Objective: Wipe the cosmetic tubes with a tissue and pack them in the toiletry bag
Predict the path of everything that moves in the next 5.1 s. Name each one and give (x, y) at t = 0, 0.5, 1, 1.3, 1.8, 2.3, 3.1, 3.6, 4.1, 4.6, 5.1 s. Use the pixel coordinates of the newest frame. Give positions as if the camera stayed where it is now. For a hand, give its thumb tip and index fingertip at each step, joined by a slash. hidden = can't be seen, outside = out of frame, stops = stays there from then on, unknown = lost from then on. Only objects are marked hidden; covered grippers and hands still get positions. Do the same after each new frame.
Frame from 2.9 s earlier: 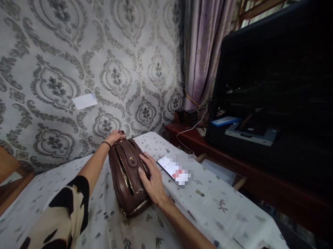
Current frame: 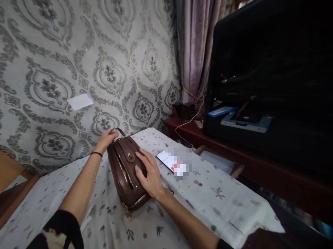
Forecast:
left hand: (119, 135)/(117, 136) (126, 131)/(122, 135) (129, 134)/(128, 136) (120, 136)/(119, 137) (114, 143)/(113, 143) (112, 140)/(111, 143) (112, 140)/(113, 140) unknown
right hand: (137, 166)/(134, 153) (136, 167)/(133, 156) (136, 166)/(133, 156) (134, 170)/(132, 155) (132, 173)/(129, 162) (131, 173)/(128, 162) (131, 173)/(128, 162) (123, 183)/(123, 166) (118, 184)/(121, 167) (114, 172)/(118, 159) (114, 172)/(118, 159)

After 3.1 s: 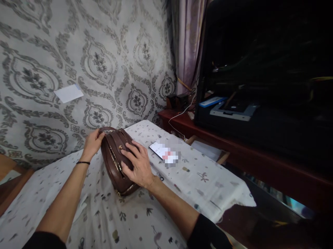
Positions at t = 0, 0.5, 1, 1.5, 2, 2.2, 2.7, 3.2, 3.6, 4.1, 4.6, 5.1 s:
right hand: (123, 162)/(119, 152) (114, 171)/(114, 157) (110, 173)/(113, 157) (105, 162)/(110, 150) (106, 162)/(110, 150) (106, 162)/(110, 150) (107, 163)/(113, 148) (107, 164)/(114, 148) (106, 157)/(113, 146) (107, 157)/(113, 146) (107, 157)/(112, 145) (112, 160)/(115, 148)

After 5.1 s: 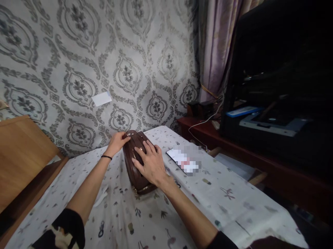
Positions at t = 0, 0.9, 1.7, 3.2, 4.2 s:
left hand: (130, 137)/(126, 140) (129, 140)/(127, 144) (142, 134)/(138, 139) (131, 138)/(129, 140) (139, 142)/(137, 138)
right hand: (133, 158)/(135, 148) (133, 158)/(135, 148) (134, 160)/(136, 150) (139, 164)/(138, 153) (139, 163)/(139, 153)

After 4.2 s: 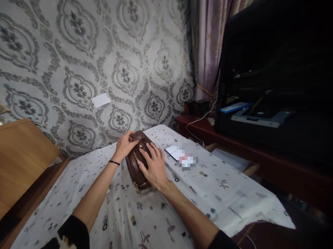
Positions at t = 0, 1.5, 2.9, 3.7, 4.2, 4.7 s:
left hand: (138, 140)/(136, 136) (144, 137)/(141, 139) (146, 140)/(142, 143) (129, 143)/(132, 144) (130, 141)/(130, 143) (134, 144)/(134, 147)
right hand: (139, 159)/(139, 150) (140, 159)/(141, 147) (147, 154)/(146, 146) (138, 163)/(140, 151) (139, 165)/(136, 156) (140, 165)/(136, 155)

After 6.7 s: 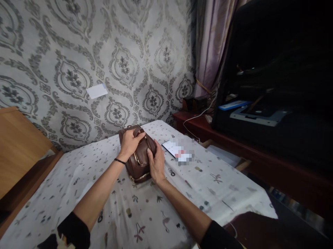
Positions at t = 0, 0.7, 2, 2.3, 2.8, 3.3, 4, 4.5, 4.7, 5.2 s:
left hand: (144, 133)/(141, 138) (145, 135)/(142, 140) (148, 153)/(149, 137) (146, 149)/(148, 137) (143, 155)/(148, 138) (145, 153)/(147, 138) (140, 148)/(145, 135) (129, 139)/(125, 145) (129, 139)/(127, 143) (130, 145)/(130, 147)
right hand: (149, 148)/(154, 140) (147, 150)/(154, 140) (140, 162)/(153, 138) (143, 163)/(152, 138) (141, 160)/(152, 139) stops

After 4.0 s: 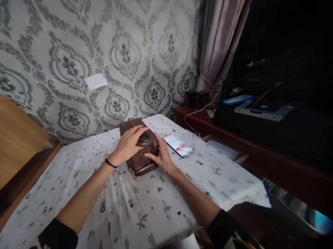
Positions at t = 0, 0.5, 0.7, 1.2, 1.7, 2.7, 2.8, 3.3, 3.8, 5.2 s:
left hand: (143, 141)/(148, 128) (131, 132)/(128, 138) (132, 132)/(130, 136) (133, 137)/(133, 140) (146, 134)/(147, 130) (148, 136)/(148, 137) (149, 137)/(148, 139) (133, 139)/(136, 138) (132, 138)/(130, 143) (150, 140)/(150, 141)
right hand: (144, 153)/(154, 132) (145, 153)/(154, 132) (144, 153)/(154, 132) (145, 153)/(154, 131) (146, 151)/(154, 131) (149, 147)/(154, 132) (149, 147)/(154, 131) (145, 151)/(154, 132) (142, 156)/(155, 132) (143, 157)/(154, 131)

